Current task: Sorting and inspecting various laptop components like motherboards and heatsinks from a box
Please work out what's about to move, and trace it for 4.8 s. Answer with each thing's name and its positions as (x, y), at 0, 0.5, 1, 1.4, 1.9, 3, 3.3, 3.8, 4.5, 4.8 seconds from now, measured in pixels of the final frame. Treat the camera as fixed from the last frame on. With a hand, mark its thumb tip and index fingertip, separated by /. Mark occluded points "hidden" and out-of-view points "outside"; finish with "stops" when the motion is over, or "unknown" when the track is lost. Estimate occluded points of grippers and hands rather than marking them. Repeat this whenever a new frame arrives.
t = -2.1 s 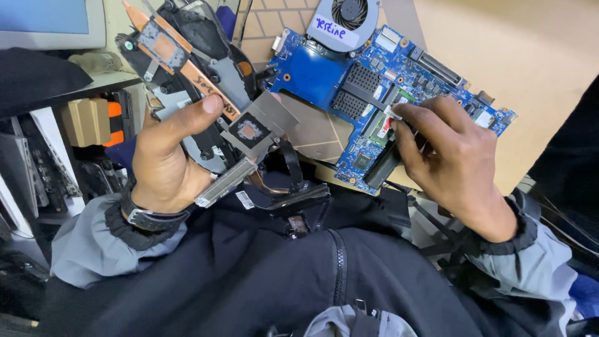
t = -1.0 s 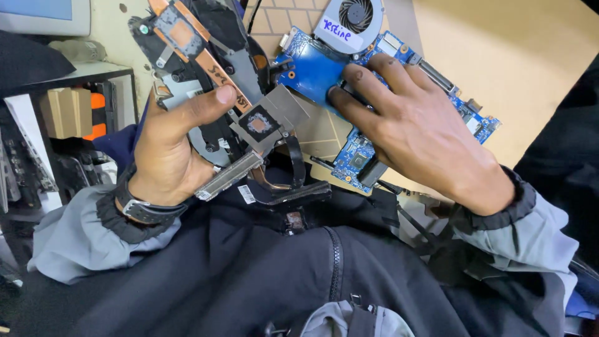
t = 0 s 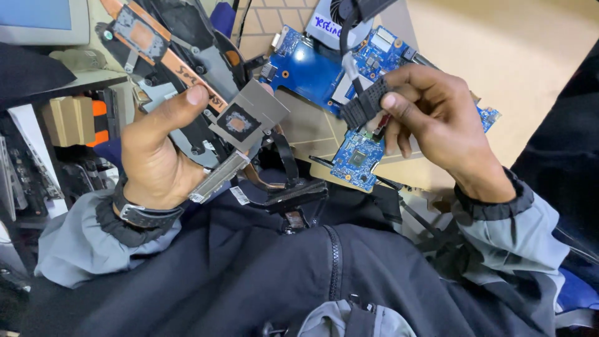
bunch of laptop heatsinks and fans: (201, 105) (201, 106) (198, 105) (199, 106) (201, 104) (177, 80) (177, 46) (189, 25) (192, 34) (185, 61)
black heatsink with gridded plate: (352, 67) (324, 76) (319, 71) (310, 69) (311, 63) (311, 58) (315, 64) (314, 62) (311, 54) (308, 52)
left hand: (200, 91)/(200, 52) (199, 90)/(203, 54) (200, 91)/(196, 50) (200, 90)/(196, 51) (201, 89)/(200, 52) (206, 107)/(193, 48) (162, 47)/(201, 38) (158, 10)/(211, 27) (162, 24)/(211, 32) (210, 90)/(198, 32)
right hand: (384, 98)/(380, 89) (381, 79)/(369, 74) (338, 123)/(370, 58) (331, 114)/(361, 62) (328, 120)/(360, 58) (333, 113)/(364, 71) (337, 121)/(372, 75) (343, 120)/(368, 75) (342, 116)/(370, 73) (342, 116)/(370, 69)

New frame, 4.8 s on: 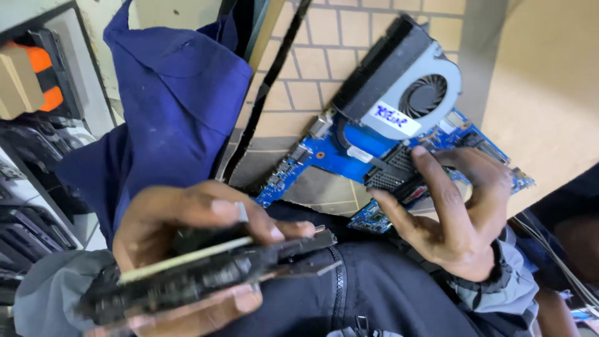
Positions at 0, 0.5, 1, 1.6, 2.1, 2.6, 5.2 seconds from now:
bunch of laptop heatsinks and fans: (211, 271) (189, 244) (197, 309) (202, 314) (190, 274) (195, 308) (212, 168)
blue laptop motherboard with fan: (398, 154) (398, 154) (395, 142) (398, 147) (398, 141) (409, 138) hidden
black heatsink with gridded plate: (359, 152) (369, 177) (353, 161) (360, 156) (354, 148) (365, 142) hidden
left hand: (248, 301)/(224, 213) (193, 247)/(184, 180) (185, 251)/(190, 178) (190, 254)/(167, 162) (173, 218)/(169, 132) (184, 237)/(151, 153) (218, 161)/(205, 104)
right hand: (376, 188)/(425, 150) (445, 212)/(516, 165) (449, 199)/(510, 156) (465, 199)/(510, 144) (450, 191)/(495, 147) (460, 190)/(507, 154) unknown

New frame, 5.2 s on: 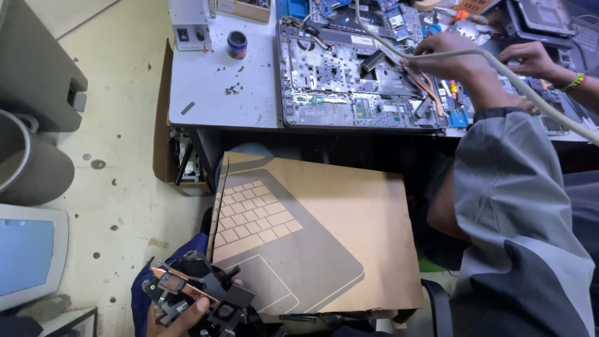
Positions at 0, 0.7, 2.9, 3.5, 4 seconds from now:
bunch of laptop heatsinks and fans: (201, 295) (203, 303) (329, 245) (334, 242) (334, 242)
copper-pipe heatsink with metal plate: (416, 81) (396, 63) (391, 144) (386, 181) (331, 190)
cardboard laptop box of heatsinks: (314, 234) (314, 234) (322, 226) (334, 230) (352, 239)
left hand: (205, 294)/(197, 274) (204, 289)/(183, 266) (313, 207)/(293, 164) (313, 230)/(309, 198) (305, 196)/(303, 156)
right hand: (405, 62)/(419, 61) (407, 70)/(411, 72) (440, 153)/(450, 159) (427, 165)/(427, 155) (360, 198)/(360, 178)

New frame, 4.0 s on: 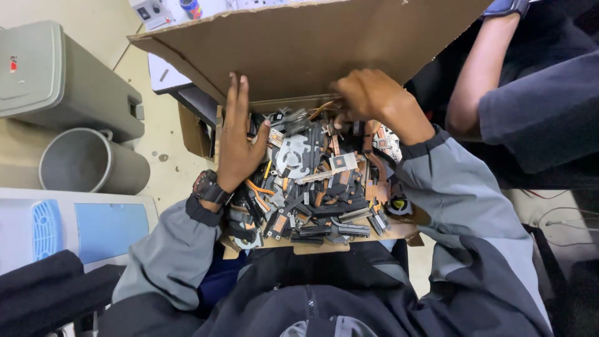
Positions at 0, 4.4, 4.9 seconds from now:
copper-pipe heatsink with metal plate: (309, 116) (294, 119) (294, 119)
left hand: (266, 119)/(244, 78) (279, 185)/(295, 148) (282, 183)/(290, 150)

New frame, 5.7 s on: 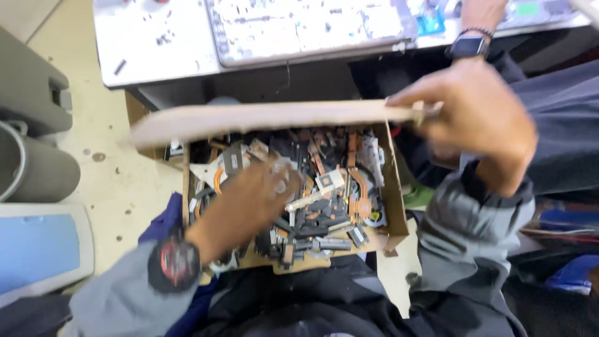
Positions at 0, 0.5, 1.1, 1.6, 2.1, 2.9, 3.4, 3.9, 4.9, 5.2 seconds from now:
cardboard laptop box of heatsinks: (290, 183) (291, 178) (297, 180) (295, 177) (295, 174) (309, 180) (302, 184) (301, 186) (306, 199) (307, 203)
left hand: (285, 196)/(296, 180) (271, 271)/(272, 220) (292, 281)/(303, 234) (300, 258)/(341, 235) (326, 249)/(336, 234) (228, 190)/(192, 143) (204, 193)/(201, 180) (214, 192)/(207, 175) (156, 179)/(165, 182) (158, 176)/(184, 185)
right hand: (424, 120)/(390, 104) (364, 242)/(345, 204) (353, 272)/(358, 266) (345, 266)/(359, 269) (348, 262)/(358, 266) (413, 227)/(411, 224) (396, 188)/(383, 162) (383, 182)/(378, 160) (428, 183)/(410, 209) (427, 191)/(404, 197)

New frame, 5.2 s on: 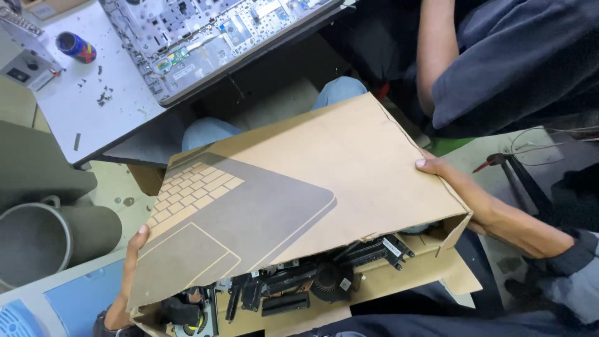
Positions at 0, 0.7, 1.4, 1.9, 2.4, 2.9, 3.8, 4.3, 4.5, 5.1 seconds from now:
cardboard laptop box of heatsinks: (295, 206) (305, 216) (274, 151) (285, 125) (284, 126) (285, 127) (295, 121) (297, 120) (310, 120) (324, 93)
left hand: (148, 225)/(180, 221) (131, 279)/(131, 254) (59, 228)/(60, 150) (75, 183)/(80, 108) (85, 177)/(90, 108) (91, 176)/(96, 105) (98, 165)/(108, 94) (105, 153)/(120, 79) (124, 137)/(141, 71) (140, 99)/(162, 42)
right hand: (415, 157)/(397, 167) (492, 190)/(454, 162) (508, 120)/(481, 63) (523, 114)/(495, 90) (511, 116)/(481, 89) (515, 120)/(488, 85) (530, 127)/(505, 84) (534, 137)/(441, 163) (441, 158)/(374, 227) (390, 235)/(384, 237)

